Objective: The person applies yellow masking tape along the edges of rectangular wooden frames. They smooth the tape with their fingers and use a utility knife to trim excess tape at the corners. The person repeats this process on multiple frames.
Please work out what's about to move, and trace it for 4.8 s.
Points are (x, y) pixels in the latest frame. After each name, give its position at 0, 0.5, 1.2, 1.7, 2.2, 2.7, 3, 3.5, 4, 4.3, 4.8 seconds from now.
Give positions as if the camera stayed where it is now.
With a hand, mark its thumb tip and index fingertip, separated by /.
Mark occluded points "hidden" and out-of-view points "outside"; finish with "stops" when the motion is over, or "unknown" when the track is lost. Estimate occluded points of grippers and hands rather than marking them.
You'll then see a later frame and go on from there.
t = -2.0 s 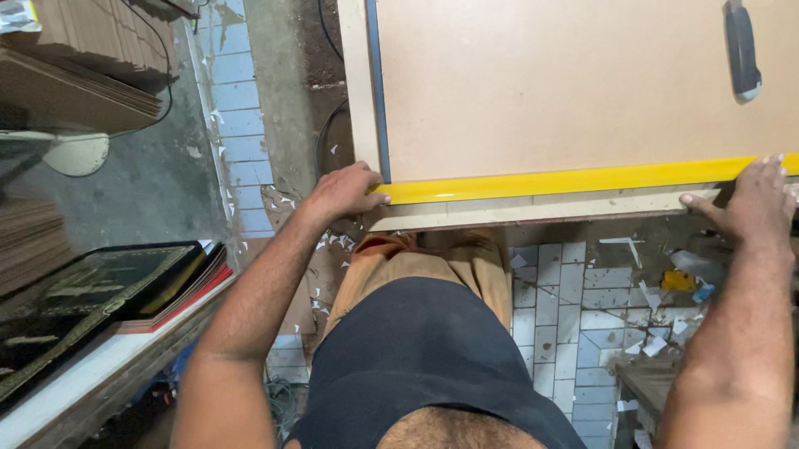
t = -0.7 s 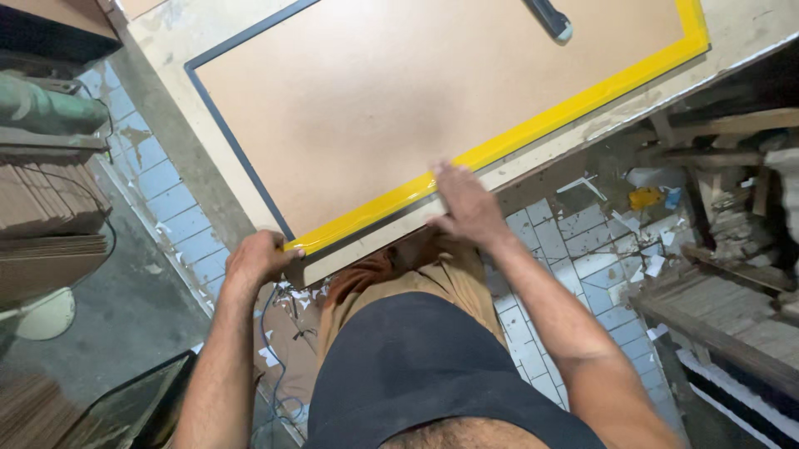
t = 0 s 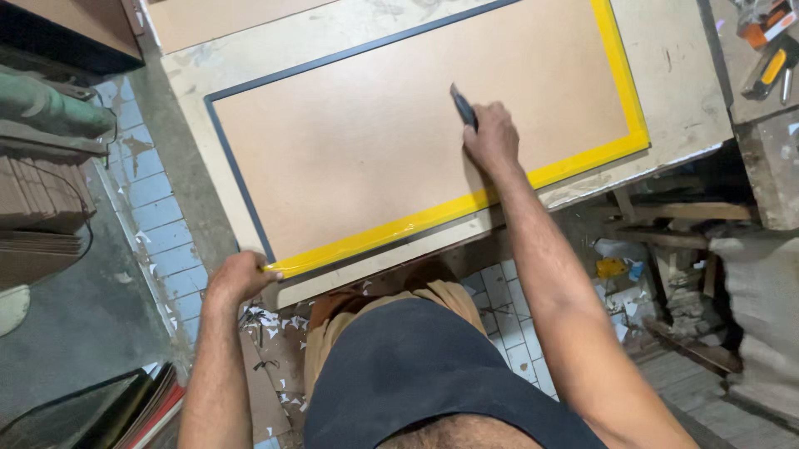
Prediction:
roll of yellow tape: (260, 271) (275, 275) (274, 272) (227, 291) (270, 285) (302, 288) (314, 306) (300, 295) (303, 289) (309, 292) (318, 292)
black utility knife: (466, 111) (290, 271) (288, 249) (285, 255) (306, 194) stops
left hand: (282, 278)/(268, 274) (270, 269)/(267, 272) (284, 274)/(270, 273) (224, 284)/(226, 282) (269, 272)/(268, 271) (307, 283)/(286, 270) (311, 292)/(317, 289) (288, 281)/(297, 279) (291, 279)/(301, 280) (294, 276)/(306, 281) (299, 274)/(306, 280)
right hand: (465, 124)/(472, 109) (284, 283)/(305, 277) (272, 274)/(300, 244) (283, 280)/(307, 249) (274, 262)/(270, 246) (267, 187)/(268, 185) (229, 95)/(234, 89) (207, 100)/(213, 93) (215, 97)/(209, 68) (248, 163)/(226, 100) (305, 196)/(286, 152)

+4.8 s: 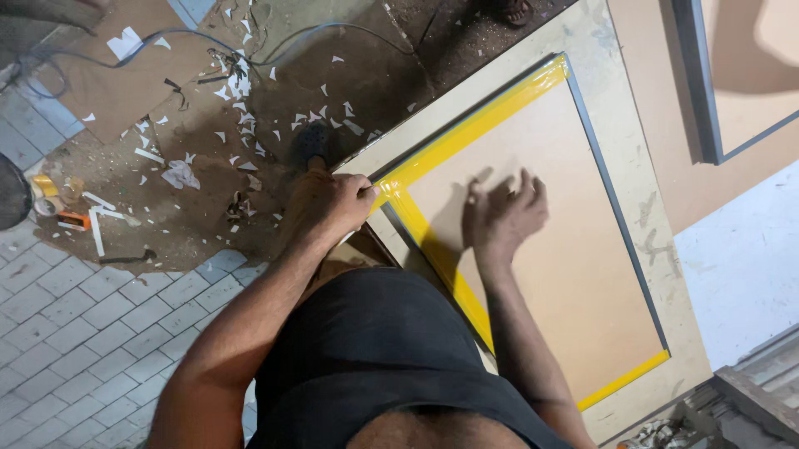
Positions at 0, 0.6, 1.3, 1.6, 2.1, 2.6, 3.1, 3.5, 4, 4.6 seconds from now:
roll of yellow tape: (362, 215) (363, 215) (349, 225) (363, 190) (479, 223) (589, 267) (601, 190) stops
black utility knife: (472, 218) (396, 201) (397, 214) (436, 224) (470, 248) stops
left hand: (376, 189)/(369, 194) (373, 185)/(369, 187) (373, 185)/(369, 186) (368, 178)/(368, 177) (488, 232)/(488, 222) (590, 279)/(605, 265) (611, 199)/(599, 182) (615, 197)/(602, 181) stops
right hand: (475, 190)/(528, 172) (387, 209)/(406, 210) (392, 219)/(408, 221) (429, 221)/(444, 232) (495, 234)/(503, 235) (621, 345)/(617, 345) (669, 362)/(667, 366) (675, 357)/(672, 362) (671, 355)/(674, 370) (670, 340)/(684, 359)

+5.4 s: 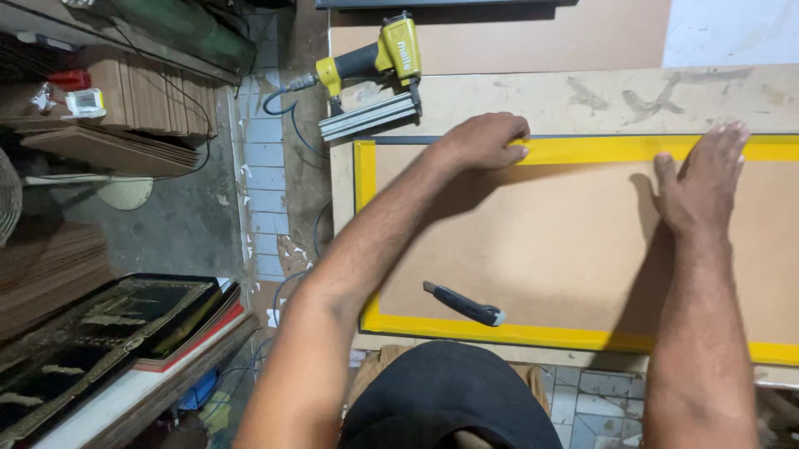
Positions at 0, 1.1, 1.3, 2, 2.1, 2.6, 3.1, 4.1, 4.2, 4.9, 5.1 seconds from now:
roll of yellow tape: (513, 150) (335, 146) (335, 144) (335, 144) (335, 145) (339, 142) (341, 145) hidden hidden (339, 141) (339, 141)
black utility knife: (466, 306) (466, 306) (466, 306) (466, 306) (466, 306) (466, 306) (466, 306) (466, 306) (466, 306) (399, 210) (352, 169)
left hand: (524, 146)/(526, 131) (342, 144)/(344, 140) (341, 143)/(342, 140) (348, 138)/(340, 134) (347, 137)/(342, 135) (348, 138)/(341, 136) (351, 140)/(344, 137) (350, 136)/(344, 136) (343, 134)/(341, 137) stops
right hand: (657, 157)/(723, 127) (654, 144)/(719, 127) (650, 145)/(721, 126) (647, 146)/(722, 125) (648, 145)/(723, 124) (568, 141)/(647, 128) (349, 184)/(399, 129) (311, 179)/(353, 137) (315, 176)/(351, 136) (383, 218)/(396, 221) (340, 170)/(360, 168)

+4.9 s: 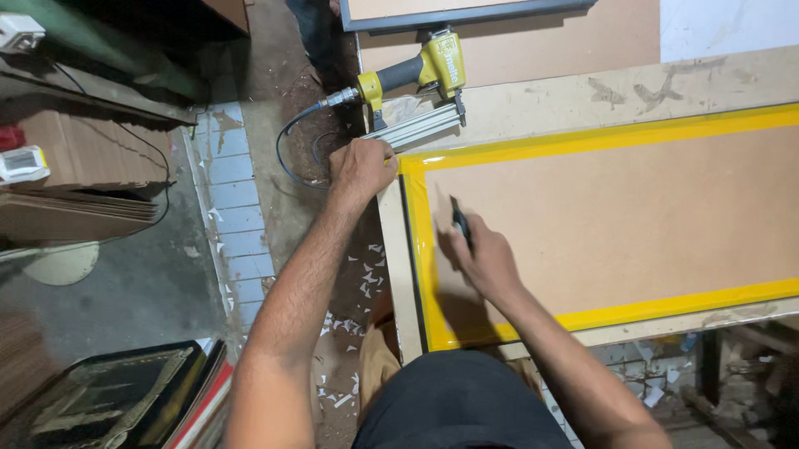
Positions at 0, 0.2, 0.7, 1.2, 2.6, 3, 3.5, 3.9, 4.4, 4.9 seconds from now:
roll of yellow tape: (385, 165) (385, 164) (387, 165) (351, 183) (414, 339) (421, 347) (370, 382) (294, 358) (351, 360) (402, 362)
black utility knife: (461, 223) (410, 191) (408, 199) (403, 199) outside outside stops
black frame with brown backing board: (618, 224) (618, 224) (618, 224) (618, 224) (716, 258) (744, 272) outside stops
black frame with brown backing board: hidden hidden hidden hidden hidden (436, 92) (436, 92) (443, 148) (412, 196) (555, 246)
left hand: (393, 161)/(390, 159) (393, 161)/(390, 158) (395, 162)/(391, 159) (353, 181)/(349, 176) (448, 354)/(419, 329) (456, 356)/(427, 334) (377, 367)/(350, 369) (233, 410)/(260, 345) (223, 423)/(212, 339) (394, 384)/(371, 343)
right hand: (455, 234)/(462, 235) (400, 193)/(416, 188) (397, 185)/(412, 187) (411, 195)/(406, 169) outside outside (754, 248)/(796, 209) (755, 201)/(681, 169) (752, 280)/(762, 272) outside

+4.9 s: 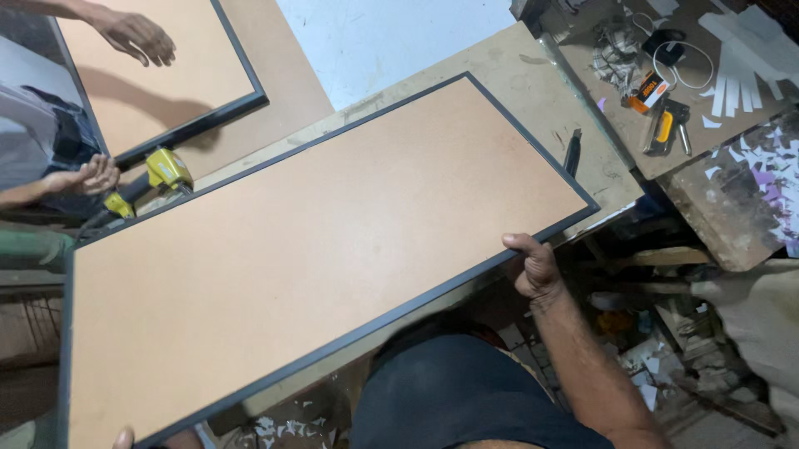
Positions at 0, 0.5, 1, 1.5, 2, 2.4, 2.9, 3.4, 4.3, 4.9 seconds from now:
roll of yellow tape: (199, 420) (252, 408) (205, 437) (214, 401) (219, 397) (214, 401) (267, 397) (562, 187) (584, 151) (570, 188)
black frame with brown backing board: (312, 268) (370, 241) (367, 239) (367, 229) (364, 230) (358, 232) (369, 219) (497, 132) stops
left hand: (105, 426)/(101, 398) (227, 385)/(225, 385) (235, 398)/(191, 440) (239, 406)/(196, 393) (247, 403)/(206, 387) (242, 404)/(201, 399) (287, 374)/(253, 405) (572, 181)/(551, 175) (594, 141)/(563, 143) (584, 179)/(541, 184)
right hand: (507, 238)/(502, 218) (512, 234)/(504, 229) (504, 238)/(504, 268) (549, 230)/(560, 206) (553, 232)/(563, 216) (556, 228)/(562, 214) (557, 230)/(573, 214) (597, 156)/(579, 138) (588, 130)/(555, 125) (547, 114)/(550, 113)

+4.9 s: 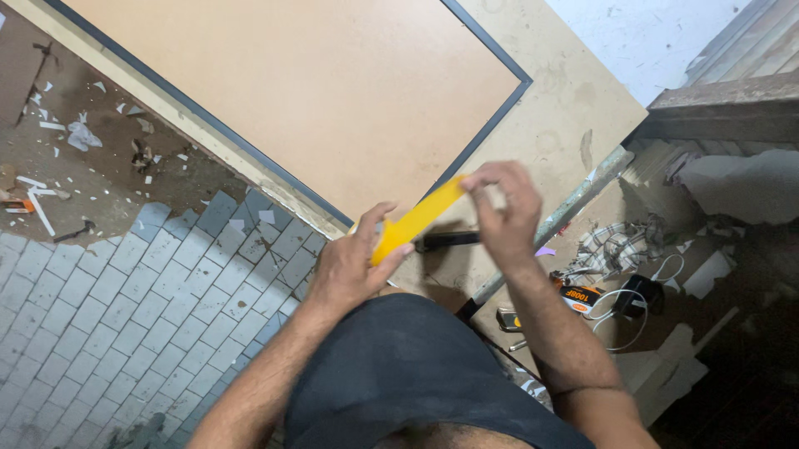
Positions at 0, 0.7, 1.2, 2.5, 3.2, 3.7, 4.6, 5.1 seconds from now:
roll of yellow tape: (388, 243) (360, 267) (365, 263) (361, 270) (363, 269) (369, 267) (365, 269) (323, 221)
black utility knife: (452, 239) (452, 239) (452, 239) (452, 239) (465, 230) (390, 240) (401, 231) (394, 248)
left hand: (402, 255)/(386, 209) (373, 252)/(369, 253) (373, 247)/(368, 249) (377, 241)/(371, 251) (379, 239)/(374, 247) (376, 238)/(374, 244) (375, 241)/(369, 245) (326, 230)/(329, 214)
right hand: (471, 181)/(472, 184) (521, 79)/(525, 77) (520, 76)/(525, 78) (419, 214)/(444, 147) (457, 244)/(491, 226) (381, 250)/(399, 250) (379, 239)/(404, 232) (364, 229)/(372, 226)

